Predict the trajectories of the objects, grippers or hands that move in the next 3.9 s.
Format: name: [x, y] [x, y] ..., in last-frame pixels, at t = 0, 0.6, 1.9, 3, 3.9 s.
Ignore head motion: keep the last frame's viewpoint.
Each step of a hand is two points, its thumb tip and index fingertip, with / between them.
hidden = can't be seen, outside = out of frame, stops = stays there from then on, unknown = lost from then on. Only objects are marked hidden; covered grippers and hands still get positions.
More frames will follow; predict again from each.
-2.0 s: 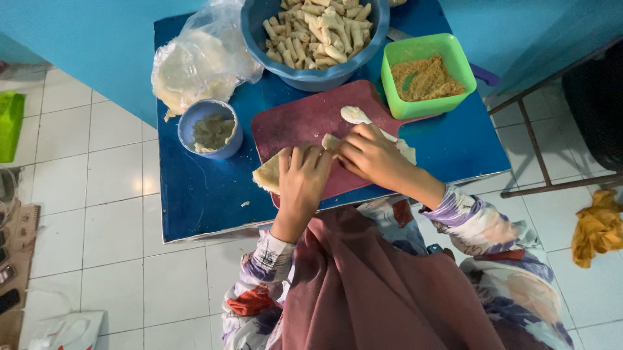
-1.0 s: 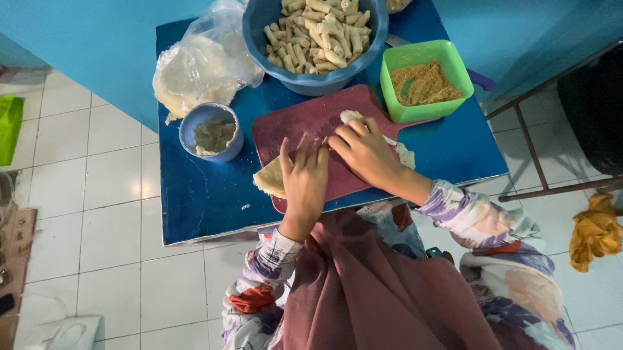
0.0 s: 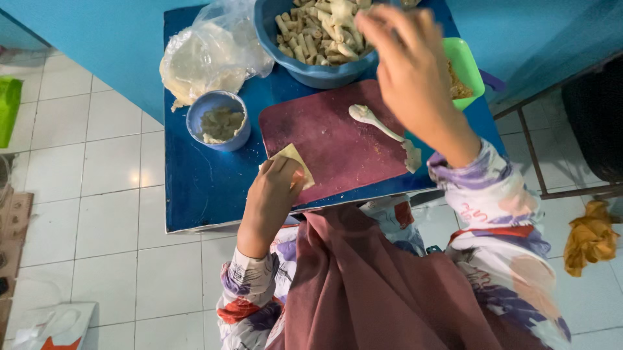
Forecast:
white plastic spoon: [370, 118] [370, 118] [351, 125] [364, 115] [362, 120]
thin pastry wrapper: [294, 165] [296, 169] [342, 150] stops
left hand: [303, 183]/[300, 172] [292, 171]/[291, 167] [351, 176]/[351, 154] [350, 177]/[352, 154] [322, 159]/[312, 152]
right hand: [380, 69]/[355, 47] [323, 187]/[310, 180] [369, 136]/[358, 126] [378, 129]/[376, 127] [413, 97]/[407, 95]

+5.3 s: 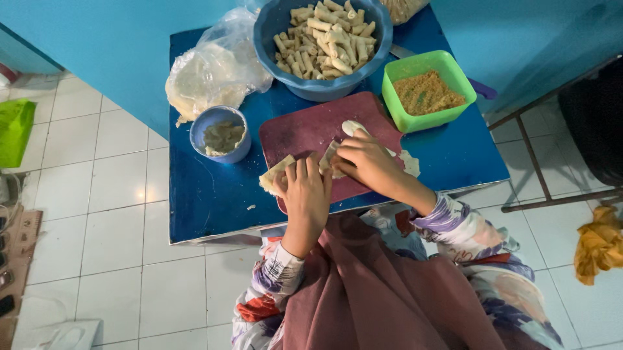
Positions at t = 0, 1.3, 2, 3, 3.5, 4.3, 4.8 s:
left hand: [329, 171]/[316, 158] [330, 165]/[326, 155] [336, 169]/[335, 157] [330, 180]/[333, 170] [330, 162]/[329, 156] [334, 163]/[331, 160] [330, 162]/[333, 143]
right hand: [336, 168]/[337, 160] [350, 163]/[352, 154] [347, 160]/[352, 147] [345, 187]/[342, 167] [342, 160]/[342, 154] stops

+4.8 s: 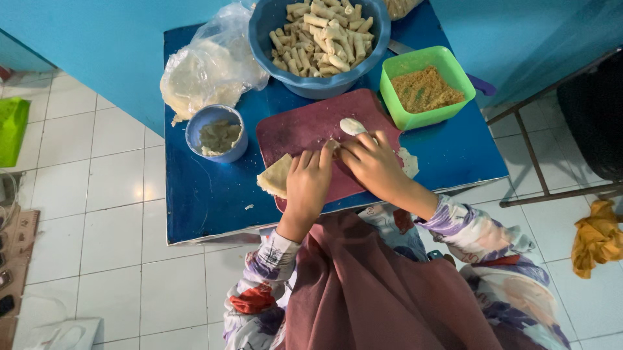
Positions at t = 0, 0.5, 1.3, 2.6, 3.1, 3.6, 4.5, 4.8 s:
white plastic spoon: [356, 128] [356, 128] [356, 128] [356, 128] [356, 128] [356, 128] [340, 137] [344, 133]
thin pastry wrapper: hidden hidden hidden [288, 173] [288, 171] [248, 159] [333, 153] [334, 151]
left hand: [328, 160]/[331, 141] [324, 167]/[326, 142] [300, 166]/[305, 143] [301, 196]/[298, 181] [301, 185]/[292, 182] [251, 154]/[238, 144] [346, 177]/[351, 159] [346, 178]/[351, 161]
right hand: [344, 161]/[339, 150] [345, 163]/[342, 151] [335, 154]/[333, 136] [316, 189]/[305, 185] [318, 189]/[304, 184] [324, 186]/[306, 182] [347, 148]/[334, 139] [356, 145]/[342, 131]

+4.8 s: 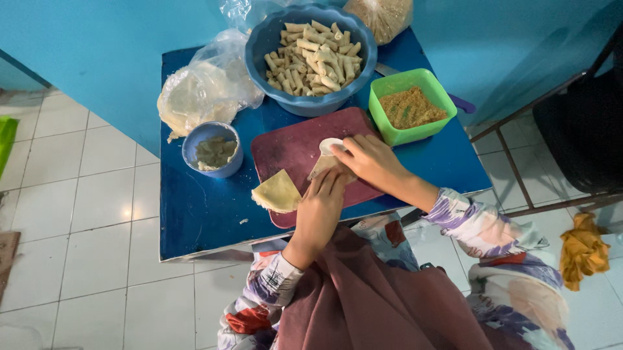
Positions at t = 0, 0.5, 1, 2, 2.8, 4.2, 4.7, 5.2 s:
white plastic spoon: [336, 148] [334, 148] [353, 133] [348, 138] stops
left hand: [339, 192]/[343, 175] [338, 192]/[344, 175] [339, 195]/[343, 175] [318, 181]/[311, 177] [321, 182]/[316, 167] [323, 180]/[319, 168] stops
right hand: [348, 160]/[334, 147] [346, 161]/[332, 150] [361, 146]/[359, 144] [396, 121]/[387, 119] [394, 110]/[396, 110] [349, 168]/[347, 163] [346, 169]/[350, 159] [340, 179]/[338, 168]

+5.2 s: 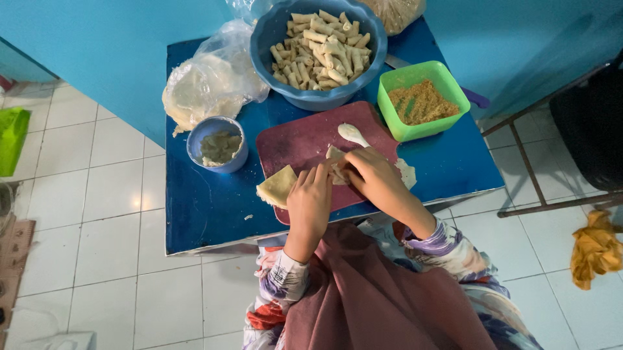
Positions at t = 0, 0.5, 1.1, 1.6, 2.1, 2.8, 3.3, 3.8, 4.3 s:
left hand: [330, 177]/[328, 163] [332, 183]/[329, 176] [333, 173]/[329, 170] [328, 176]/[333, 167] [330, 165]/[328, 162] [330, 168]/[329, 155] [325, 174]/[326, 154] [291, 194]/[293, 179] [306, 201]/[298, 188]
right hand: [347, 174]/[345, 164] [343, 184]/[338, 174] [340, 169]/[341, 164] [347, 175]/[343, 166] [345, 167]/[344, 159] [346, 172]/[342, 162] [345, 171]/[337, 159] [335, 160]/[336, 153] [332, 156]/[323, 145]

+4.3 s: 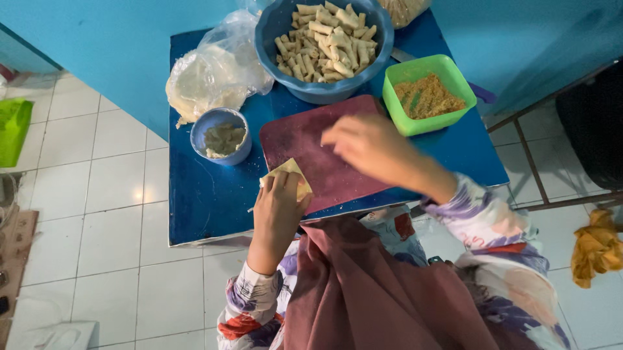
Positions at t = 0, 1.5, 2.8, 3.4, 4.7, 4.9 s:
white plastic spoon: [360, 128] [360, 128] [346, 139] [352, 122] [342, 123] [356, 119]
thin pastry wrapper: [290, 177] [292, 178] [275, 162] [322, 137] [333, 159] [341, 161]
left hand: [309, 195]/[301, 182] [290, 184]/[288, 180] [266, 156]/[262, 155] [324, 147]/[318, 142] [344, 175]/[345, 167] [353, 175]/[354, 167]
right hand: [336, 150]/[327, 139] [310, 194]/[306, 186] [353, 141]/[352, 138] [362, 129]/[356, 121] [352, 137]/[340, 125] [368, 135]/[365, 127]

